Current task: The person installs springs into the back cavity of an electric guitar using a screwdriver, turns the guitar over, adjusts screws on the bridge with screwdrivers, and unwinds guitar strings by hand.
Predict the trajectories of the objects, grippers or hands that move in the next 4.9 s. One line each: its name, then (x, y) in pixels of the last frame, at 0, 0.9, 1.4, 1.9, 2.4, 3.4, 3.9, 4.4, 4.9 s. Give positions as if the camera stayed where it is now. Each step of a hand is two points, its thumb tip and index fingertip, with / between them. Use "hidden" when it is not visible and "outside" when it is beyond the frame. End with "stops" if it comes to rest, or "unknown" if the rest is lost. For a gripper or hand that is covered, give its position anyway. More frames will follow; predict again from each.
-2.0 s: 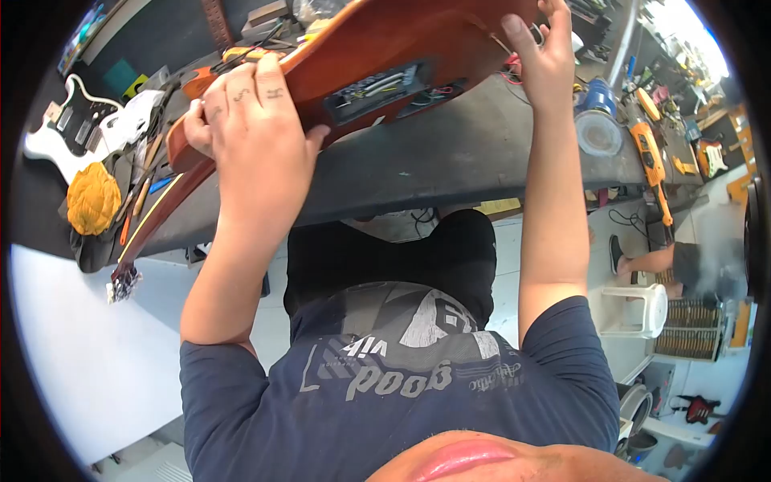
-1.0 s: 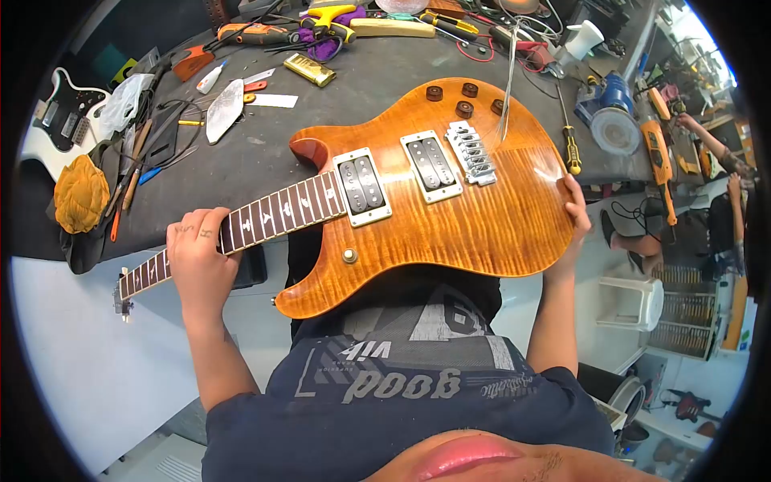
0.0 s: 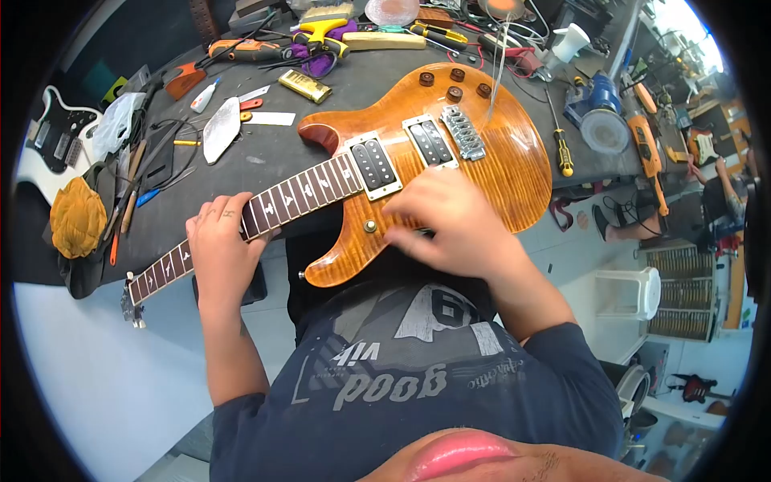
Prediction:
left hand: (266, 233)/(247, 199) (259, 230)/(251, 196) (257, 243)/(250, 198) (450, 109)/(465, 103) (438, 95)/(456, 94) (439, 111)/(456, 105) (442, 112)/(457, 104) (446, 112)/(458, 110) (440, 111)/(455, 103)
right hand: (400, 233)/(399, 214) (444, 114)/(467, 123) (443, 117)/(468, 121) (454, 124)/(474, 118) (557, 132)/(570, 123) (449, 131)/(483, 137) (449, 132)/(481, 140) (447, 130)/(484, 141) (444, 130)/(477, 136)

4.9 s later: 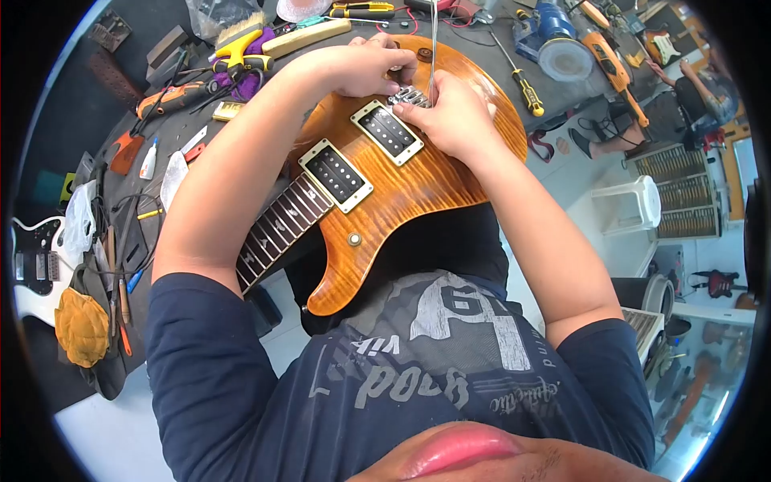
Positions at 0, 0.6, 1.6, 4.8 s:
left hand: (386, 91)/(399, 77) (388, 89)/(399, 76) (183, 314)/(164, 291) unknown
right hand: (396, 111)/(433, 106) (397, 113)/(424, 99) (525, 104)/(535, 93) unknown

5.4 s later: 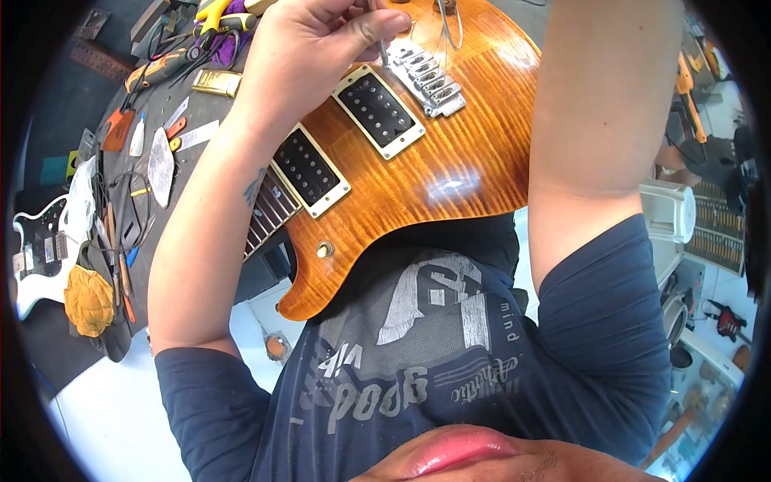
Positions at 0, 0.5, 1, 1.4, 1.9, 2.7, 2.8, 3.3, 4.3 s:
yellow and black screwdriver: hidden hidden (102, 104) (93, 115) (50, 127) (163, 153) stops

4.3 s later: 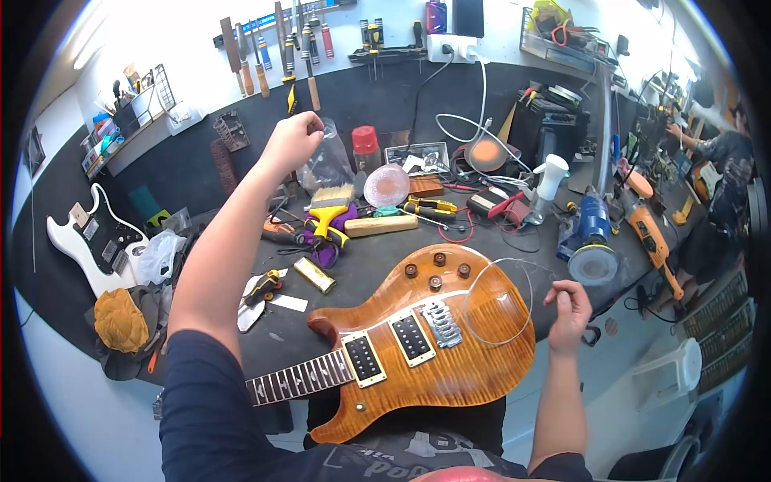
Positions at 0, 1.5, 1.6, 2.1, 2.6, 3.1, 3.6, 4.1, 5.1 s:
silver-capped precision screwdriver: hidden hidden hidden (406, 264) (413, 265) (421, 275) (419, 276) (422, 273) (426, 272)

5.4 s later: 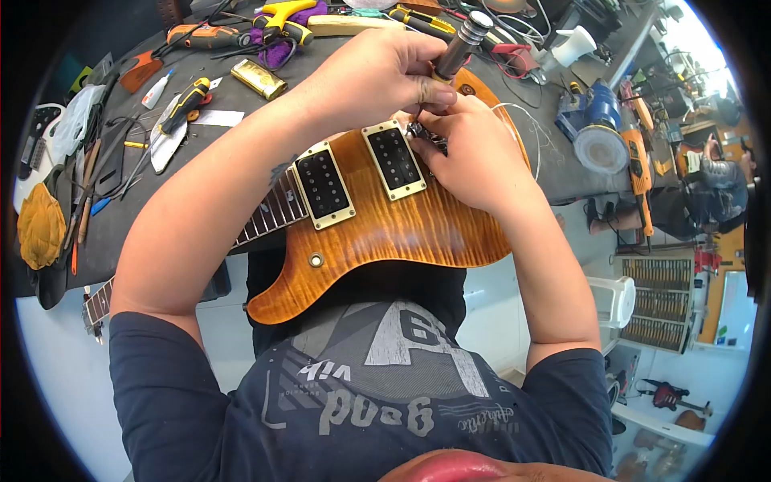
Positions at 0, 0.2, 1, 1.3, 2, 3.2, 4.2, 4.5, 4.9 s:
left hand: (452, 96)/(452, 88) (455, 96)/(456, 79) (472, 70)/(488, 48) (467, 61)/(469, 35) (481, 71)/(491, 36) (468, 71)/(495, 38) (475, 80)/(469, 51) (470, 69)/(464, 43) (486, 57)/(487, 31)
right hand: (422, 142)/(424, 125) (423, 141)/(427, 128) (420, 139)/(426, 125) (419, 139)/(423, 123) (425, 142)/(425, 120) (447, 147)/(433, 115) (450, 171)/(423, 119) stops

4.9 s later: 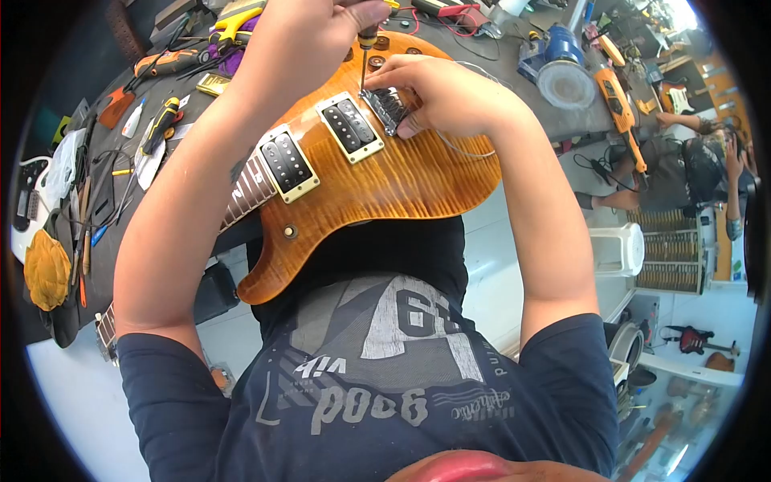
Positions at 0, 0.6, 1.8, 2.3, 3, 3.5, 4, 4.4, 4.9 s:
silver-capped precision screwdriver: (367, 29) (377, 31) (374, 29) (376, 44) (379, 53) (373, 51) (375, 48) (370, 33) (368, 31)
left hand: (394, 9)/outside (401, 12)/(396, 1) (389, 21)/(390, 5) (392, 31)/(396, 3) (409, 41)/(401, 11) (387, 31)/(382, 8) (383, 27)/(387, 12) (362, 26)/(381, 10) (372, 44)/(390, 34)
right hand: (405, 131)/(369, 86) (405, 132)/(372, 86) (407, 125)/(376, 79) (405, 126)/(380, 83) (422, 129)/(398, 98) (417, 130)/(395, 96) (418, 124)/(396, 99) (404, 126)/(379, 81) (409, 133)/(380, 85)

